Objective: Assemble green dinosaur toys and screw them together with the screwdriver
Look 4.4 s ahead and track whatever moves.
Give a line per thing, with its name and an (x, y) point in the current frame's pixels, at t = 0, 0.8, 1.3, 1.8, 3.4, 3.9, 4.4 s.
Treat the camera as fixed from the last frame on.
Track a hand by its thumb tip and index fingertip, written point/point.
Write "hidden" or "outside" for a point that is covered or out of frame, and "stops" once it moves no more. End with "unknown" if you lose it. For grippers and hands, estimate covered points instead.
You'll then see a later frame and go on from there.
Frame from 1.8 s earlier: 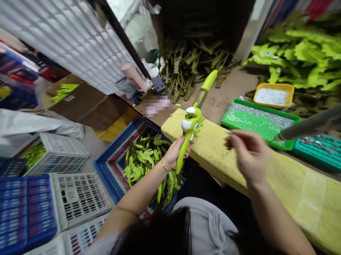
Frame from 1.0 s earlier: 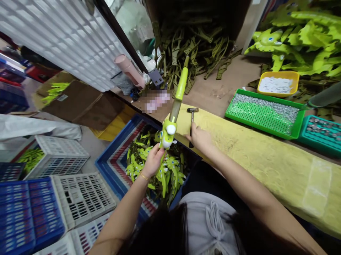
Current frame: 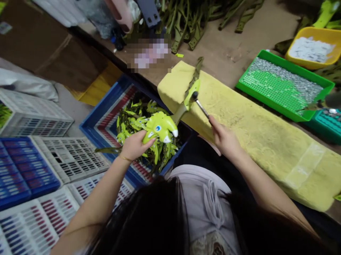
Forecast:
assembled green dinosaur toy: (161, 129) (182, 119) (132, 120) (140, 120) hidden hidden hidden
small hammer with black grip: (206, 113) (206, 113) (228, 108) (222, 113) hidden (216, 98) (216, 98)
hollow green dinosaur shell half: hidden hidden hidden hidden (308, 247) (305, 153) (304, 134)
left hand: (156, 139)/(148, 141) (176, 132)/(170, 129) (142, 134)/(135, 134) (149, 121)/(146, 121) unknown
right hand: (217, 129)/(213, 116) (219, 133)/(214, 120) (231, 126)/(236, 114) (225, 127)/(231, 118) (286, 239)/(276, 228) outside outside

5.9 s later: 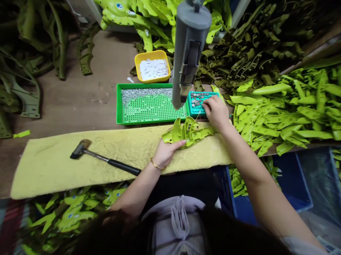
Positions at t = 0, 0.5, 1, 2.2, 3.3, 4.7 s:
hollow green dinosaur shell half: (188, 132) (188, 133) (202, 136) (194, 145) (194, 141) (194, 141)
small button-battery LED module: (204, 105) (199, 125) (208, 132) (202, 151) (198, 150) hidden
long dark olive lattice limb: hidden hidden hidden hidden (71, 52) (153, 138)
left hand: (187, 141)/(181, 125) (188, 141)/(183, 126) (203, 144)/(191, 133) (167, 169)/(170, 161) (137, 105)/(137, 87) (189, 145)/(191, 134)
right hand: (204, 105)/(202, 104) (198, 127)/(198, 117) (216, 137)/(220, 134) (200, 151)/(197, 148) (200, 149)/(196, 146) (196, 141)/(194, 135)

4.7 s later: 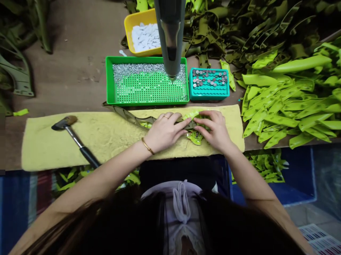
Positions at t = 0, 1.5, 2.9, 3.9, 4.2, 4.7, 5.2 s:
left hand: (186, 132)/(191, 120) (148, 126)/(147, 128) (191, 138)/(194, 133) (191, 145)/(195, 138) (198, 143)/(194, 139) (198, 136)/(193, 138) (197, 136)/(192, 139)
right hand: (195, 127)/(194, 121) (196, 129)/(194, 122) (196, 138)/(192, 137) (199, 150)/(202, 140) (205, 142)/(202, 138) (202, 144)/(201, 142) (202, 143)/(199, 141)

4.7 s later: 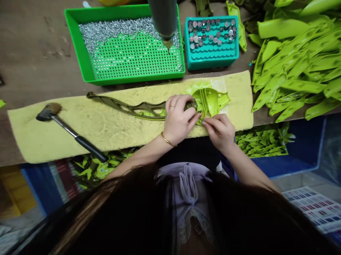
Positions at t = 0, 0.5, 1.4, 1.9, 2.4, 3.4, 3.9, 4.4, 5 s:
small button-battery LED module: (201, 117) (200, 117) (191, 115) (191, 115) hidden hidden hidden hidden hidden
long dark olive lattice limb: (141, 110) (141, 110) (141, 110) (141, 110) (141, 110) (141, 110) (141, 110) (109, 98) (114, 115)
green dinosaur shell half with eye: hidden hidden hidden hidden (155, 150) (192, 102) (191, 104) (191, 105) (195, 111)
left hand: (200, 113)/(194, 117) (199, 114)/(193, 119) outside unknown
right hand: (204, 123)/(203, 120) (205, 121)/(201, 120) (197, 124)/(197, 126) unknown

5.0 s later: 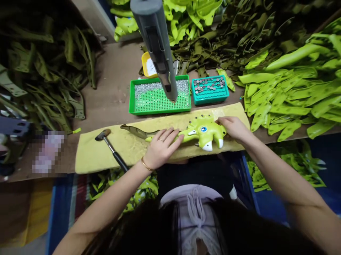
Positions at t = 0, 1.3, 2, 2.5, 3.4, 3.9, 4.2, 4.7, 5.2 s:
long dark olive lattice limb: (147, 134) (141, 127) (141, 131) (139, 133) (144, 131) (140, 128) (139, 127) (138, 127) (140, 130)
green dinosaur shell half with eye: (201, 131) (207, 110) (192, 122) (195, 124) (200, 128) (200, 125) (199, 123) (200, 121) (201, 128)
long dark olive lattice limb: hidden hidden hidden outside (314, 101) (272, 77) (311, 78) (288, 66) (299, 96)
left hand: (179, 144)/(185, 138) (176, 123)/(182, 113) (192, 125)/(188, 108) (197, 132)/(194, 114) (205, 137)/(200, 121) (205, 135)/(201, 119) (205, 134)/(200, 117) (206, 132)/(200, 116) (204, 136)/(200, 121)
right hand: (220, 114)/(217, 122) (178, 125)/(176, 119) (270, 53)/(270, 46) unknown

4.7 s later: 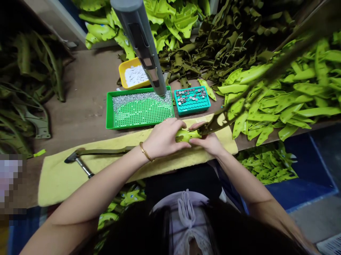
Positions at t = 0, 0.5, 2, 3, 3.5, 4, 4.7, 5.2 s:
long dark olive lattice limb: (115, 151) (117, 153) (143, 152) (121, 153) (123, 155) (143, 149) (114, 164) (108, 164)
green dinosaur shell half with eye: (184, 135) (185, 142) (176, 142) (162, 138) (165, 139) (173, 138) (185, 152) hidden
long dark olive lattice limb: (256, 85) (268, 113) (225, 83) (217, 45) (214, 63) (228, 71) (261, 99) (268, 75)
small dark olive cover piece: hidden hidden hidden hidden (248, 69) (197, 123) (206, 143) (201, 134)
left hand: (191, 146)/(184, 130) (189, 150)/(184, 135) (186, 144)/(185, 129) (182, 142)/(173, 132) (182, 137)/(180, 125) (192, 138)/(187, 126) (205, 161)/(196, 133) (204, 144)/(200, 133)
right hand: (189, 141)/(192, 128) (202, 134)/(197, 127) (193, 138)/(191, 132) (206, 82)/(202, 81) (244, 76)/(243, 70) (193, 128)/(191, 118) (187, 154)/(191, 142) unknown

